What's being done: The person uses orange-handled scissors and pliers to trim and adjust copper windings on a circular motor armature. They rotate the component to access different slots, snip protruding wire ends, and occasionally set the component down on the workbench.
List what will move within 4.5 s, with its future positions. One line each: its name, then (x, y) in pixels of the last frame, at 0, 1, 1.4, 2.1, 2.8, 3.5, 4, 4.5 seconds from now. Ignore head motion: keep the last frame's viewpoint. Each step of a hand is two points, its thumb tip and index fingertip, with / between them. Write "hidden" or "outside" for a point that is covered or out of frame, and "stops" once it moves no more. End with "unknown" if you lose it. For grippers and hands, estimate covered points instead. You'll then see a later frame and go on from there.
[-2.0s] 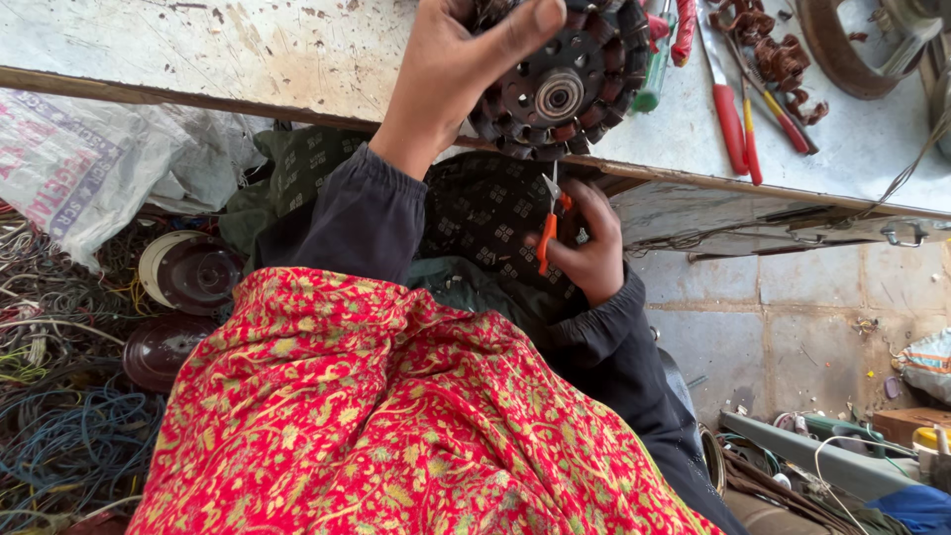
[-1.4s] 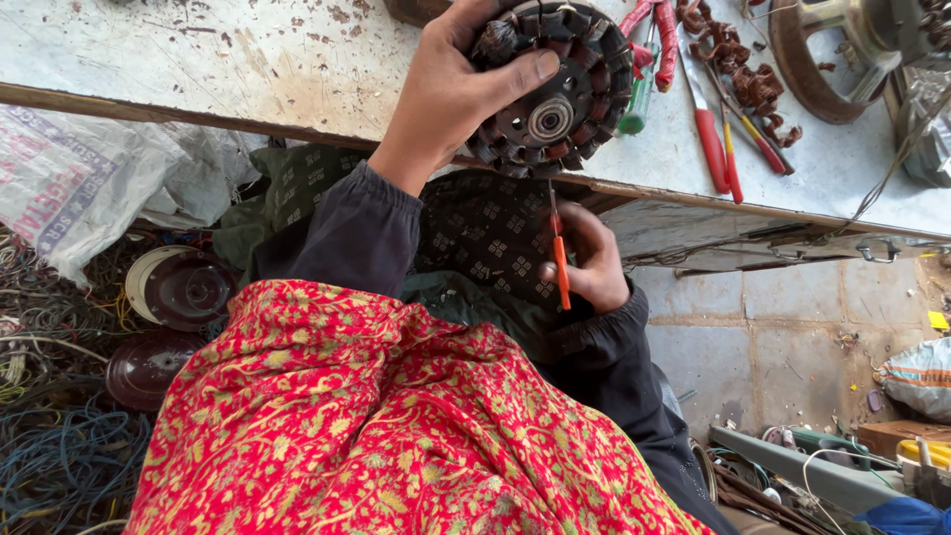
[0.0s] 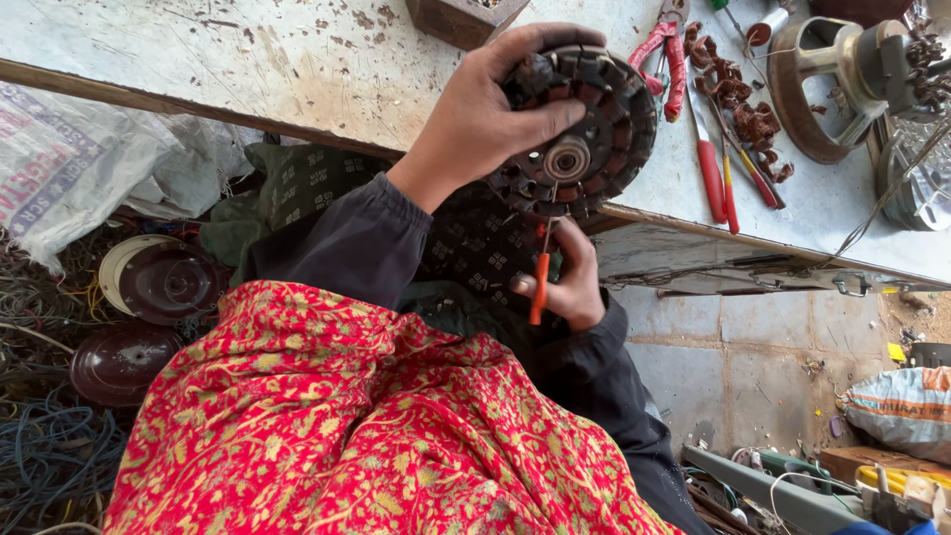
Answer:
round black motor armature: (569, 131) (575, 136) (577, 136) (573, 143) (610, 126) (627, 120) (639, 115) (626, 134)
orange-handled scissors: (544, 260) (542, 248) (547, 249) (544, 247) (581, 253) (589, 236) (593, 256) (576, 247)
left hand: (581, 116)/(593, 43) (585, 124)/(600, 54) (585, 119)/(595, 45) (588, 123)/(597, 55) (552, 113)/(539, 50) unknown
right hand: (510, 287)/(529, 217) (505, 266)/(523, 221) (508, 255)/(527, 228) (512, 268)/(507, 238) (550, 245)/(577, 234) (560, 234)/(576, 199) (571, 254)/(589, 238) (537, 260)/(567, 206)

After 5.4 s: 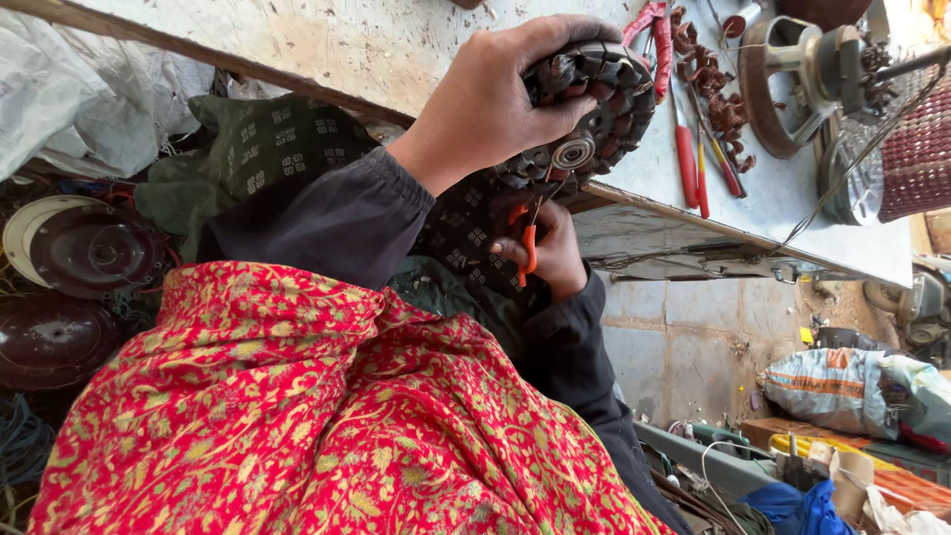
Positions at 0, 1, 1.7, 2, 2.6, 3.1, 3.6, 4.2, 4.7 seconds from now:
round black motor armature: (576, 122) (575, 112) (612, 140) (612, 140) (612, 140) (578, 124) (579, 26) (598, 69) (597, 85)
orange-handled scissors: (530, 230) (531, 231) (504, 197) (494, 208) (495, 218) (509, 218) (513, 238) (515, 232) (530, 234)
left hand: (588, 101)/(604, 30) (584, 93)/(598, 16) (528, 264)/(493, 166) (509, 270)/(482, 162) (500, 230)/(462, 150) (583, 109)/(577, 32) outside (587, 20)/outside (587, 46)/outside
right hand: (491, 250)/(503, 213) (494, 260)/(493, 235) (474, 217)/(493, 177) (460, 226)/(494, 193) (474, 218)/(494, 207) (477, 239)/(509, 218) (479, 270)/(508, 222) (481, 259)/(510, 218) (493, 263)/(506, 223)

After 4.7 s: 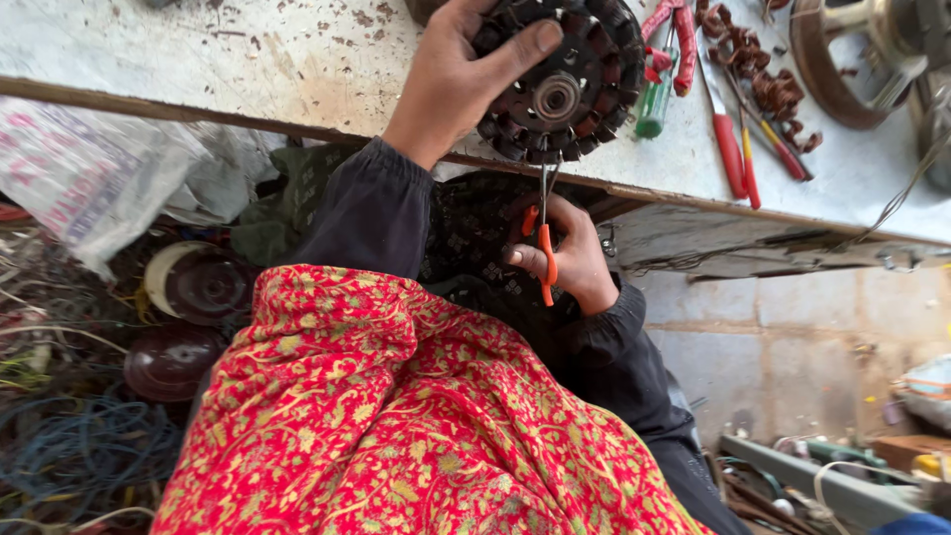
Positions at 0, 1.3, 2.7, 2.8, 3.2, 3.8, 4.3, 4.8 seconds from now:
round black motor armature: (559, 79) (554, 81) (560, 93) (560, 93) (562, 101) (556, 99) (567, 96) (582, 96)
left hand: (546, 46)/outside (561, 52)/outside (574, 66)/outside (573, 64)/outside (575, 76)/(566, 3) (569, 69)/outside (573, 64)/outside (577, 70)/(556, 3)
right hand: (505, 260)/(522, 223) (506, 254)/(528, 196) (500, 243)/(530, 214) (512, 231)/(531, 215) (523, 222)/(529, 209) (500, 234)/(528, 192) (515, 226)/(523, 210) (493, 230)/(531, 216)

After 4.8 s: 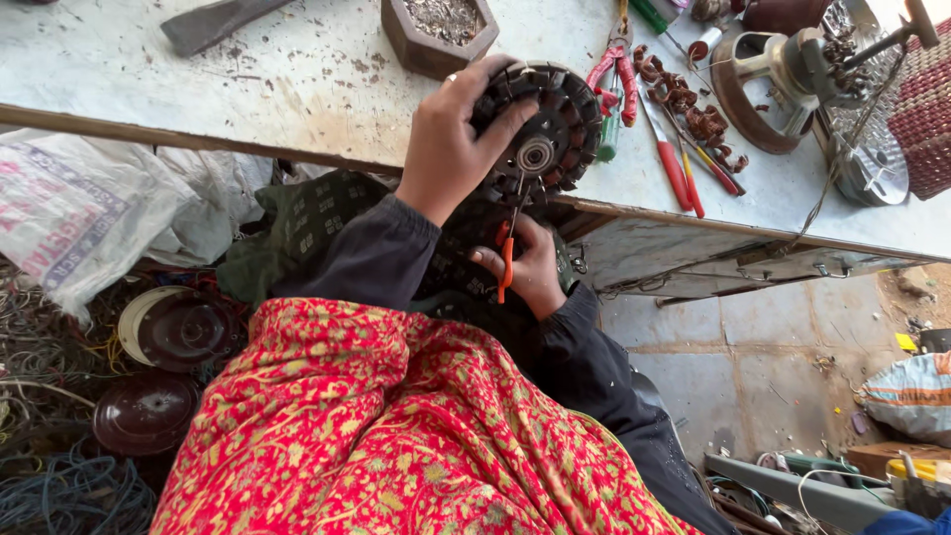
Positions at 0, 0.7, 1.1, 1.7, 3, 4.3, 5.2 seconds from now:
round black motor armature: (535, 131) (536, 135) (543, 121) (555, 127) (596, 110) (596, 110) (518, 89)
orange-handled scissors: (510, 238) (517, 246) (512, 240) (502, 235) (525, 276) (537, 264) (497, 273)
left hand: (530, 111)/(508, 60) (536, 111)/(515, 63) (525, 94)/(509, 48) (526, 102)/(512, 56) (564, 275)/(546, 209) (574, 276)/(563, 201) (540, 56)/(513, 9)
right hand: (469, 254)/(503, 239) (488, 267)/(495, 246) (482, 266)/(496, 223) (480, 249)/(491, 240) (509, 270)/(542, 225) (528, 296)/(541, 248) (487, 306)/(485, 263)

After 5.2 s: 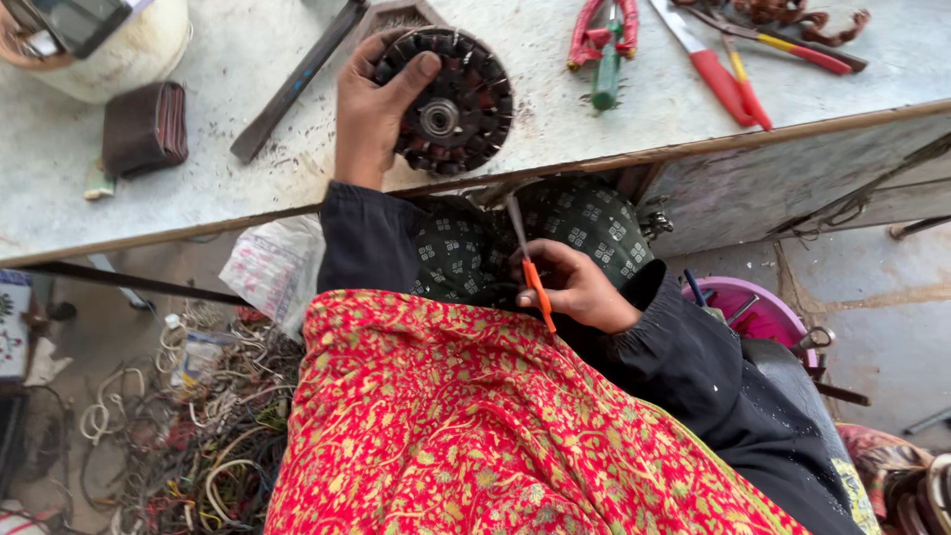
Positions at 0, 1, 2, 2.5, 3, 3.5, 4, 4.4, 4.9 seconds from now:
round black motor armature: (440, 101) (495, 127) (485, 122) (479, 124) stops
orange-handled scissors: (528, 265) (570, 252) (562, 243) (565, 237) (567, 243) (548, 234) (554, 234) (547, 235) (562, 235)
left hand: (433, 68)/(418, 37) (489, 124)/(461, 79) (475, 120)/(445, 71) (471, 121)/(441, 73) (471, 127)/(441, 77) (472, 125)/(443, 77) (470, 123)/(434, 76) (472, 127)/(440, 79) (469, 124)/(433, 84)
right hand: (523, 298)/(515, 258) (557, 291)/(556, 233) (561, 278)/(539, 228) (551, 269)/(551, 219) (554, 277)/(552, 227) (535, 270)/(531, 208) (536, 253)/(531, 229) (531, 271)/(531, 222) (545, 248)/(539, 232)

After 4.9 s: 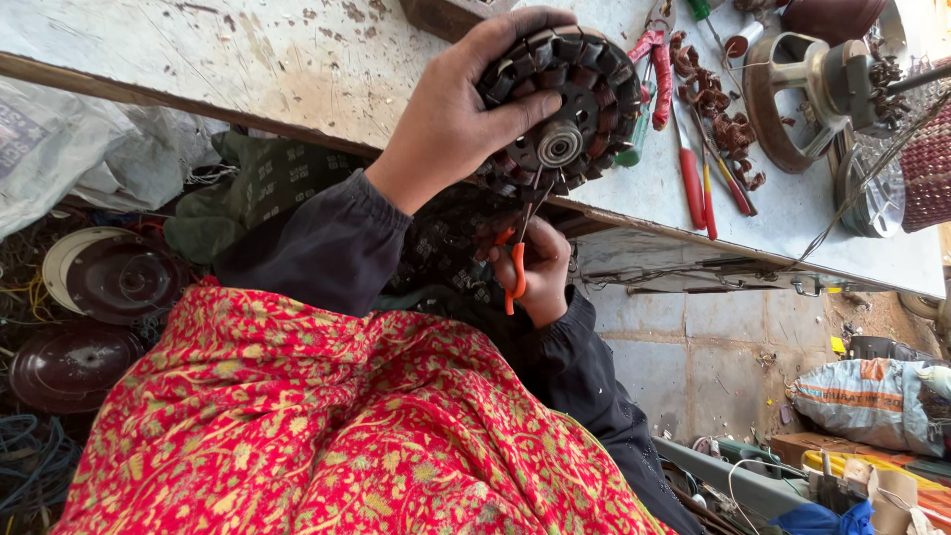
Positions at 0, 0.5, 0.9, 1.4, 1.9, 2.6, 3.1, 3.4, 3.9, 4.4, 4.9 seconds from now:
orange-handled scissors: (519, 244) (525, 241) (524, 233) (536, 240) (529, 238) (541, 231) (521, 234) (526, 232) (526, 243) (512, 240) (527, 241)
right hand: (494, 249)/(496, 230) (498, 254)/(502, 232) (492, 256)/(499, 211) (511, 254)/(509, 235) (497, 263)/(508, 209) (531, 262)/(520, 244) (485, 249)/(509, 219) (484, 248)/(501, 221) (499, 254)/(502, 253) (484, 261)/(494, 237) (488, 258)/(520, 231)

